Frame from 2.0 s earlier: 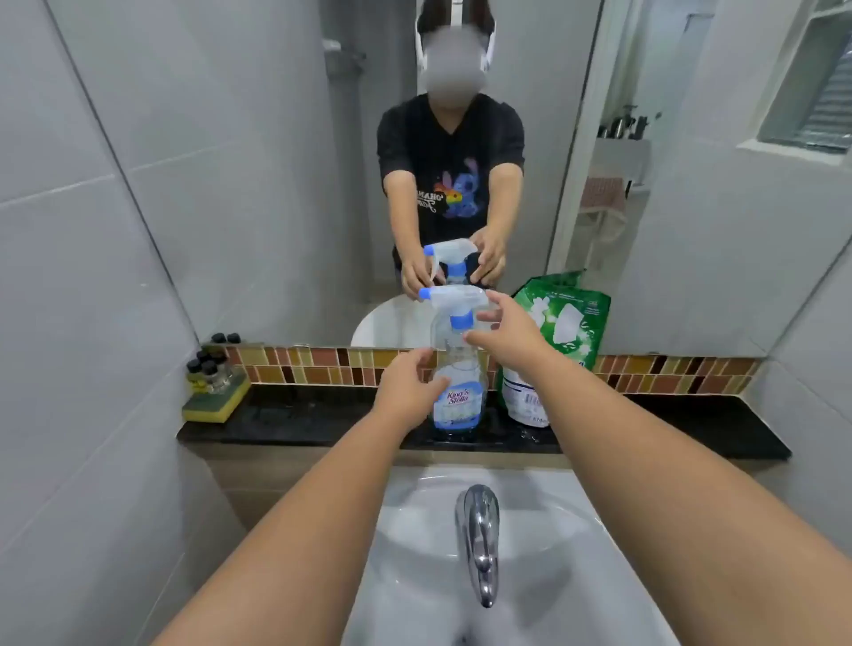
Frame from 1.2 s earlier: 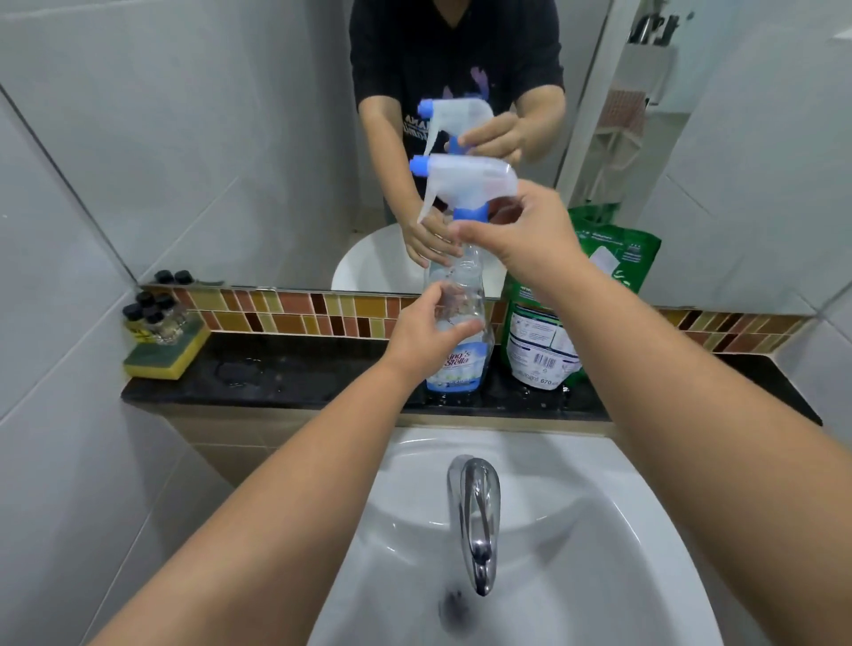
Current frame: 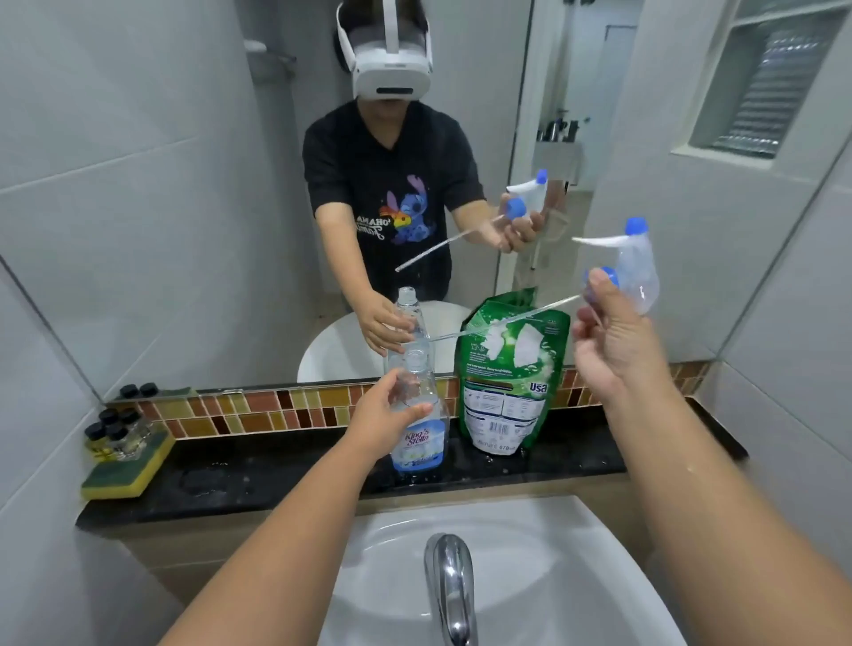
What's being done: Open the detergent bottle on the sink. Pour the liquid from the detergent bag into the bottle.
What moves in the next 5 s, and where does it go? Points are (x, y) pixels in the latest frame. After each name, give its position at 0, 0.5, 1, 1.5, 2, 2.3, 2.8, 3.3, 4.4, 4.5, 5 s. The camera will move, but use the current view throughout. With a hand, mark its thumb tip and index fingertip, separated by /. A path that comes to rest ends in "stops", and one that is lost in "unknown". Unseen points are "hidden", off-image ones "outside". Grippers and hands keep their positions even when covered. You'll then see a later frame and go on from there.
white and blue trigger spray head: (631, 269) (619, 503) (524, 535) (509, 528) (504, 540) stops
green detergent refill pouch: (510, 376) (510, 376) (510, 376) (510, 376) (510, 376) (509, 374) (504, 366) (511, 307) (494, 287) (491, 288) (487, 284)
right hand: (581, 276)/(602, 270) (598, 502)/(602, 497) (513, 552)/(517, 536) (502, 533)/(523, 498) (541, 413)/(557, 399) (534, 390)/(533, 385) (537, 374)/(537, 376) (552, 289)/(558, 304) (504, 240)/(524, 256) (500, 240)/(522, 255) (492, 235)/(513, 250)

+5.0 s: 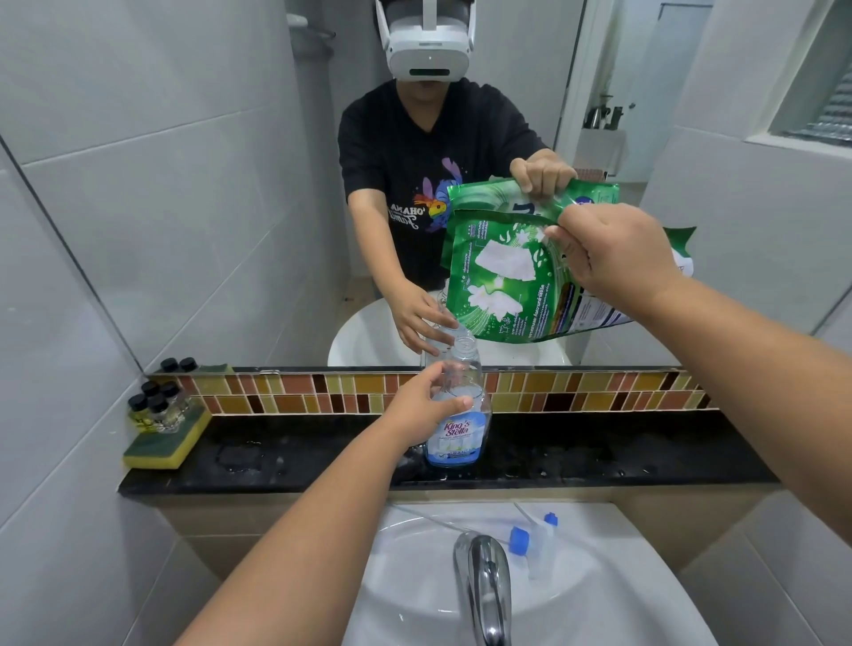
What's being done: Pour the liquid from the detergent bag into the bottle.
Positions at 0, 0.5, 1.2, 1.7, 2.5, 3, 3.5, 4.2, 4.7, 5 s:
green detergent refill pouch: (554, 277) (549, 271) (546, 267) (541, 267) (536, 265) (535, 264) (530, 262) stops
right hand: (557, 223)/(579, 240) (547, 216)/(575, 232) (538, 208)/(565, 225) (532, 208)/(559, 224) (520, 206)/(550, 220) (516, 207)/(546, 218) (508, 209)/(537, 218) (499, 209)/(531, 216) (496, 216)/(527, 222) (499, 216)/(529, 222)

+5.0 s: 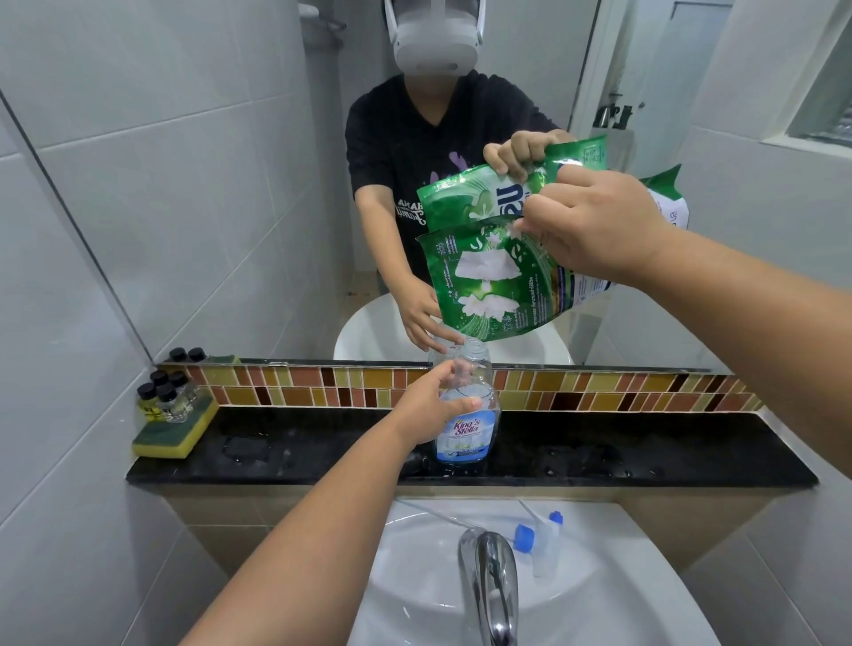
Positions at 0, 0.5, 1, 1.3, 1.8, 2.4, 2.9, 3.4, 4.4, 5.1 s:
green detergent refill pouch: (546, 258) (548, 256) (549, 255) (545, 253) (544, 249) (547, 248) (549, 250) (551, 263) (587, 345) (570, 436)
left hand: (481, 397)/(480, 371) (482, 398)/(480, 371) (483, 397)/(482, 371) (481, 398)/(481, 369) (481, 400)/(480, 371) (480, 403)/(480, 373) (480, 402)/(478, 372) (480, 403)/(478, 373) (528, 399)/(511, 378) (499, 496)/(505, 472)
right hand: (519, 213)/(550, 219) (522, 209)/(554, 218) (523, 208)/(553, 217) (517, 212)/(549, 216) (513, 208)/(546, 211) (515, 207)/(549, 211) (519, 210)/(555, 215) (533, 214)/(563, 225) (662, 346)/(632, 358) (631, 350)/(625, 330)

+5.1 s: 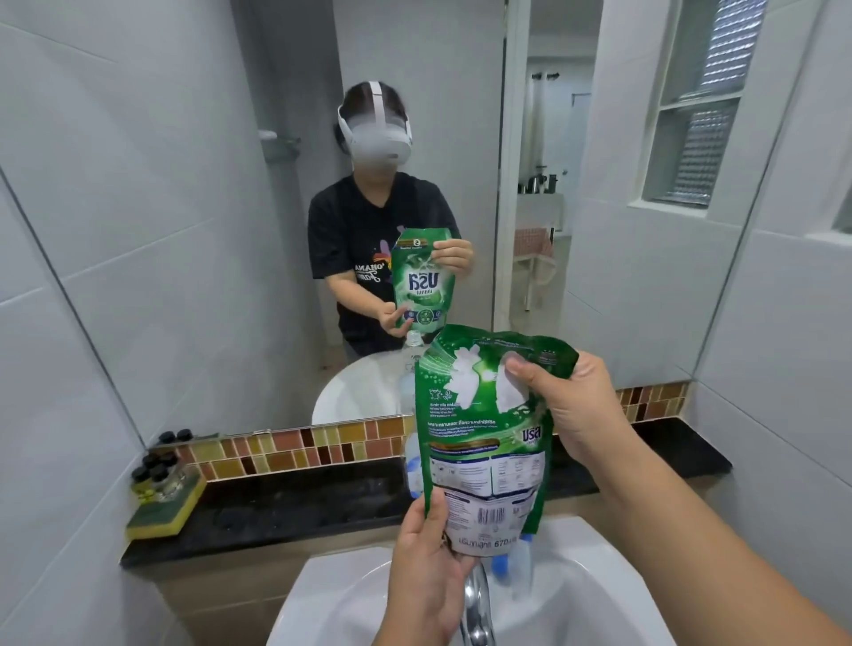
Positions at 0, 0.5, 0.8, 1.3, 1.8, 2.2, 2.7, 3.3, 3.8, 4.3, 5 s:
green detergent refill pouch: (489, 437) (475, 436) (479, 404) (501, 364) (510, 353) (518, 322) (488, 317) (471, 309) (466, 303) (461, 301) (473, 304)
left hand: (448, 496)/(455, 482) (432, 498)/(441, 493) (445, 475)/(453, 463) (481, 443)/(476, 439) (428, 313)/(421, 296) (430, 307)/(424, 316) (408, 334)/(411, 334) (400, 346)/(402, 342) (399, 348)/(401, 343) (396, 350)/(398, 345) (403, 347)/(406, 343)
right hand: (508, 366)/(504, 354) (502, 359)/(498, 343) (531, 444)/(535, 370) (526, 440)/(525, 404) (580, 359)/(575, 352) (587, 316)/(589, 314) (557, 288)/(550, 287) (536, 267)/(530, 262) (533, 258)/(526, 255) (525, 256)/(522, 253) (538, 262)/(531, 259)

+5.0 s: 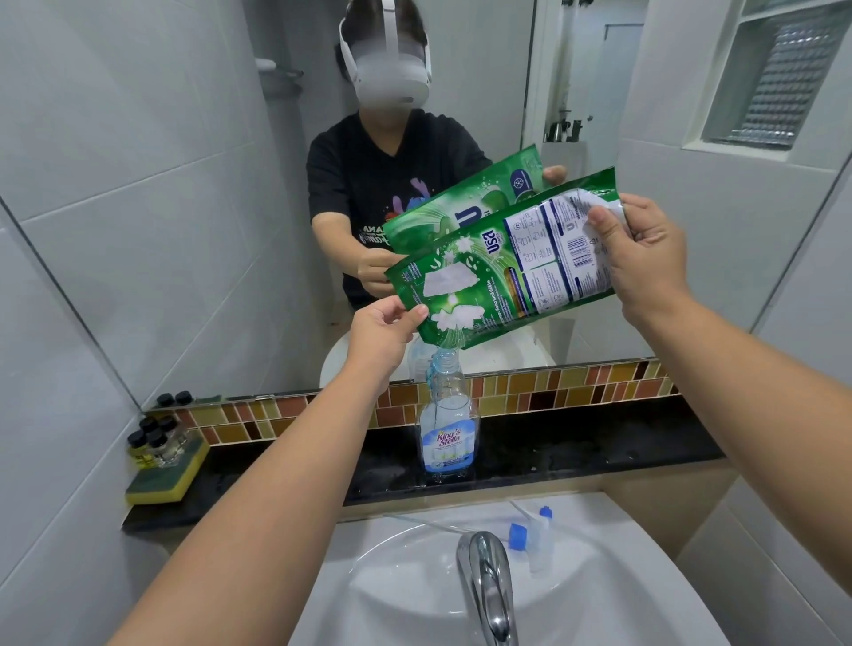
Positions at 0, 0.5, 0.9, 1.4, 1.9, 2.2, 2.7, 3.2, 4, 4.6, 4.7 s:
green detergent refill pouch: (507, 261) (517, 257) (517, 257) (530, 285) (539, 317) (537, 313) (535, 311) (540, 305) (520, 278) (514, 266) (512, 267)
left hand: (421, 310)/(425, 305) (425, 299)/(430, 293) (425, 296)/(429, 290) (432, 295)/(436, 289) (452, 291)/(453, 287) (456, 282)/(454, 278) (456, 270)/(450, 260) (455, 273)/(448, 265) (418, 306)/(414, 303) stops
right hand: (593, 209)/(585, 205) (605, 209)/(600, 205) (607, 210)/(600, 206) (621, 253)/(612, 254) (625, 319)/(617, 317) (620, 331)/(614, 326) (610, 338)/(602, 333) (624, 323)/(615, 320) (609, 233)/(601, 235) (598, 217)/(591, 215) (597, 215)/(589, 212)

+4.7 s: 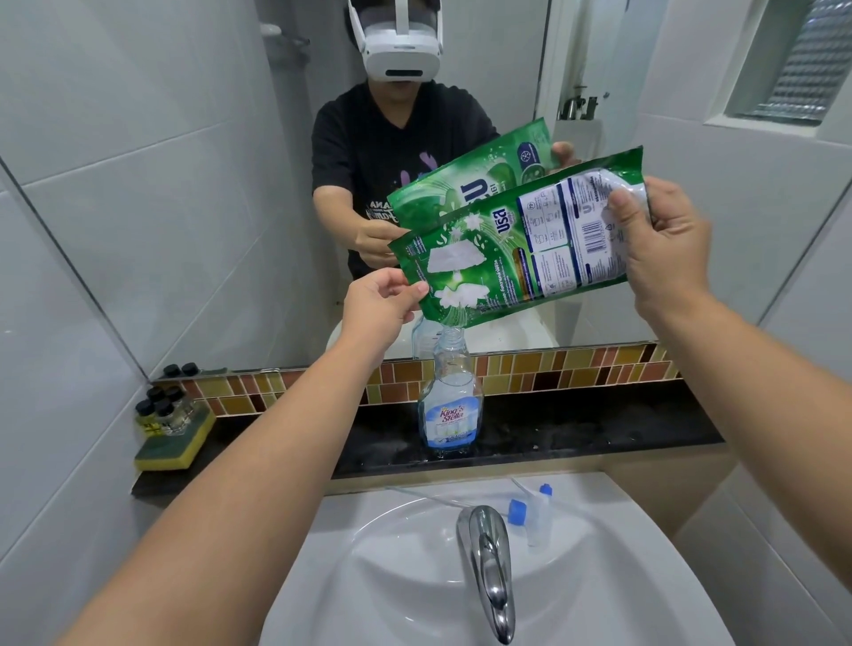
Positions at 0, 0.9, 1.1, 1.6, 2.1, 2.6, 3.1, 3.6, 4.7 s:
green detergent refill pouch: (522, 241) (527, 227) (530, 224) (535, 252) (555, 288) (539, 308) (556, 267) (552, 272) (539, 254)
left hand: (423, 285)/(421, 281) (425, 274)/(422, 268) (425, 271)/(422, 265) (429, 273)/(424, 268) (457, 260)/(450, 252) (469, 254)/(471, 238) (455, 234)/(458, 216) (434, 278)/(440, 269) (426, 285)/(430, 281)
right hand: (613, 187)/(605, 184) (620, 173)/(610, 173) (625, 170)/(618, 168) (630, 218)/(617, 220) (642, 294)/(632, 291) (602, 350)/(594, 346) (637, 299)/(628, 296) (652, 255)/(638, 254) (643, 215)/(627, 220)

